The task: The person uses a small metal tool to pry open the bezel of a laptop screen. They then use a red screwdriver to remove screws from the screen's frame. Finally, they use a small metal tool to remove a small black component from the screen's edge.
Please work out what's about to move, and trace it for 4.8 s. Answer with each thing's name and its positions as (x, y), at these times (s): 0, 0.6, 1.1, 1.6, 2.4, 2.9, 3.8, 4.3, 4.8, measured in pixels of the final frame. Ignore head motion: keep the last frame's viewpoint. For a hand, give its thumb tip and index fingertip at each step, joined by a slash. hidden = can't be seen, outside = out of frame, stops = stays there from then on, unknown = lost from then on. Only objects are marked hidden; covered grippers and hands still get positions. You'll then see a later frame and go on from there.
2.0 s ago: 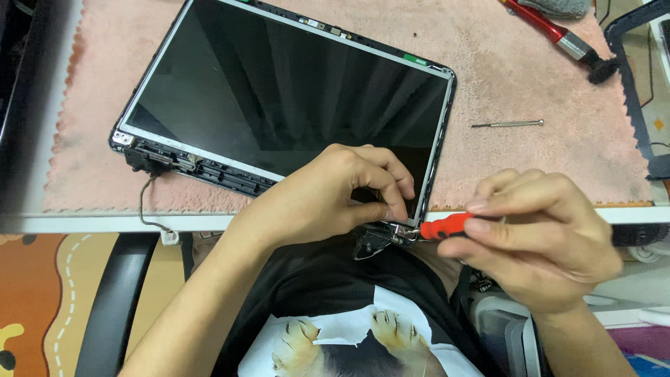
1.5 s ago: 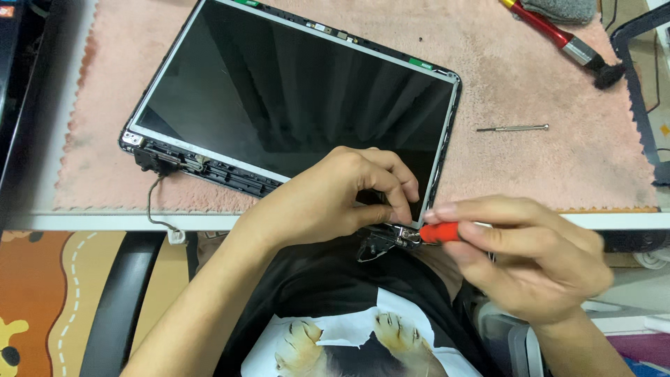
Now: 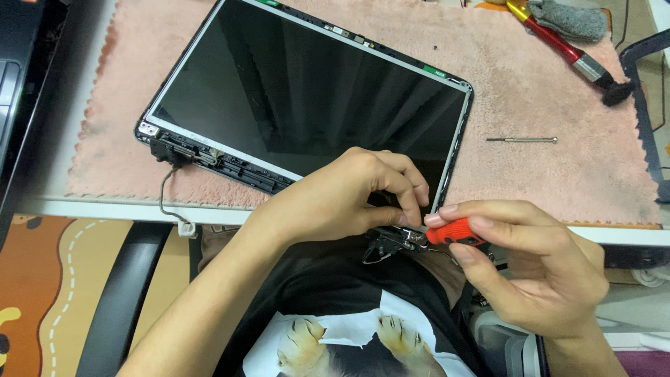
laptop screen assembly: (308, 105) (309, 107) (307, 108) (311, 117) (324, 113) (315, 128) (319, 139) (309, 137) (338, 165)
red-handled screwdriver: (452, 234) (449, 232) (463, 234) (424, 237) (527, 65) (523, 41) stops
left hand: (413, 224)/(419, 231) (414, 224)/(420, 230) (417, 223)/(420, 225) (415, 231)/(416, 231) (281, 81)/(293, 61) (180, 104)/(166, 94) (186, 105)/(151, 86) (171, 4)/outside (267, 130)/(235, 96)
right hand: (453, 244)/(480, 224) (454, 247)/(478, 222) (424, 250)/(495, 226) (434, 251)/(435, 250) (526, 65)/(516, 53) (495, 83)/(489, 78) (447, 108)/(443, 104) (421, 263)/(415, 219) unknown

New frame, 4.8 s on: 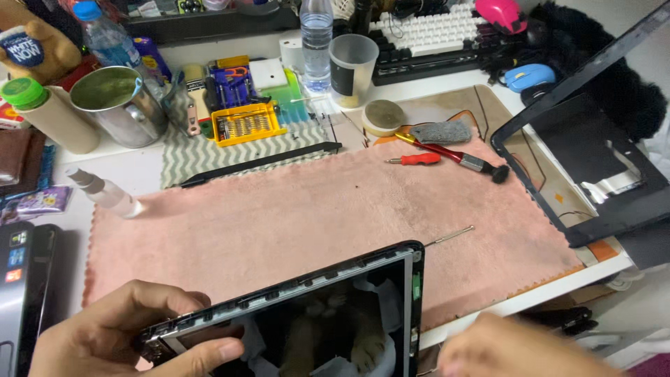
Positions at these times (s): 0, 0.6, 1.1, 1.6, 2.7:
laptop screen assembly: (309, 340) (307, 341) (284, 345) (265, 344) (314, 336)
thin silver precision screwdriver: (451, 235) hidden hidden hidden (430, 287)
left hand: (244, 337)/(211, 323) (243, 341)/(190, 317) (183, 359)/(131, 346) (160, 358)/(131, 348) (139, 357)/(126, 360)

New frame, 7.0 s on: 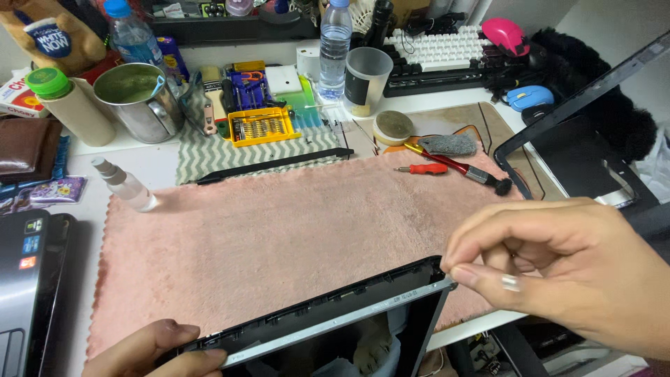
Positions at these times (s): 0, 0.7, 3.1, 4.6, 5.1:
thin silver precision screwdriver: (511, 274) (524, 289) (430, 222) (444, 227) (457, 229)
right hand: (456, 279)/(450, 278) (440, 287)/(438, 287) (418, 222)/(418, 217) (427, 250)/(437, 183) (472, 227)/(466, 175)

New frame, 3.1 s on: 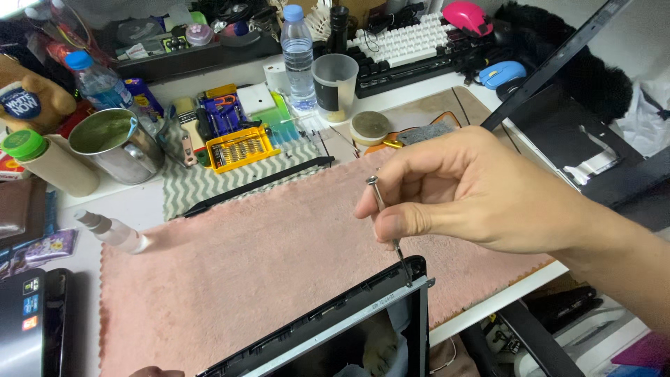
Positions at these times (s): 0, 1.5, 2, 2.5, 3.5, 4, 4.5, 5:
laptop screen assembly: hidden hidden hidden (349, 338) hidden hidden (301, 332) (255, 362)
thin silver precision screwdriver: (389, 228) (405, 231) (417, 231) (411, 241) (412, 236) (382, 162) (253, 165) (258, 165)
right hand: (377, 231)/(378, 225) (394, 255)/(391, 189) (432, 226)/(416, 178) (415, 229)/(406, 182) (406, 244)/(403, 185) (371, 130)/(346, 96) (240, 177)/(242, 176) (249, 180)/(255, 173)

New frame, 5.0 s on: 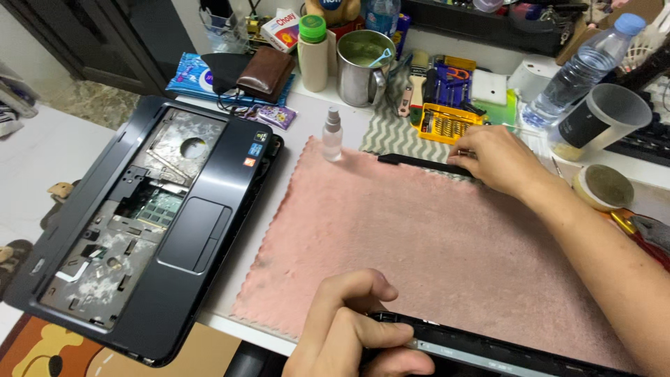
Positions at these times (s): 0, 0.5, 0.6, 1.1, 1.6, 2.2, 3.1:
laptop screen assembly: (492, 356) (491, 362) (491, 365) outside outside outside outside
thin silver precision screwdriver: (464, 153) (463, 153) (463, 153) (524, 219) (502, 342) (492, 324) (489, 316)
left hand: (439, 344)/(402, 339) (437, 359)/(404, 338) (434, 367)/(404, 338) (401, 352)/(404, 343) (390, 371)/(397, 348) (391, 372)/(399, 347) (400, 367)/(405, 346)
right hand: (447, 161)/(453, 158) (449, 161)/(457, 158) (450, 160)/(457, 158) (480, 238)/(489, 248) (435, 345)/(447, 355) (433, 342)/(442, 354) (439, 347)/(455, 367)

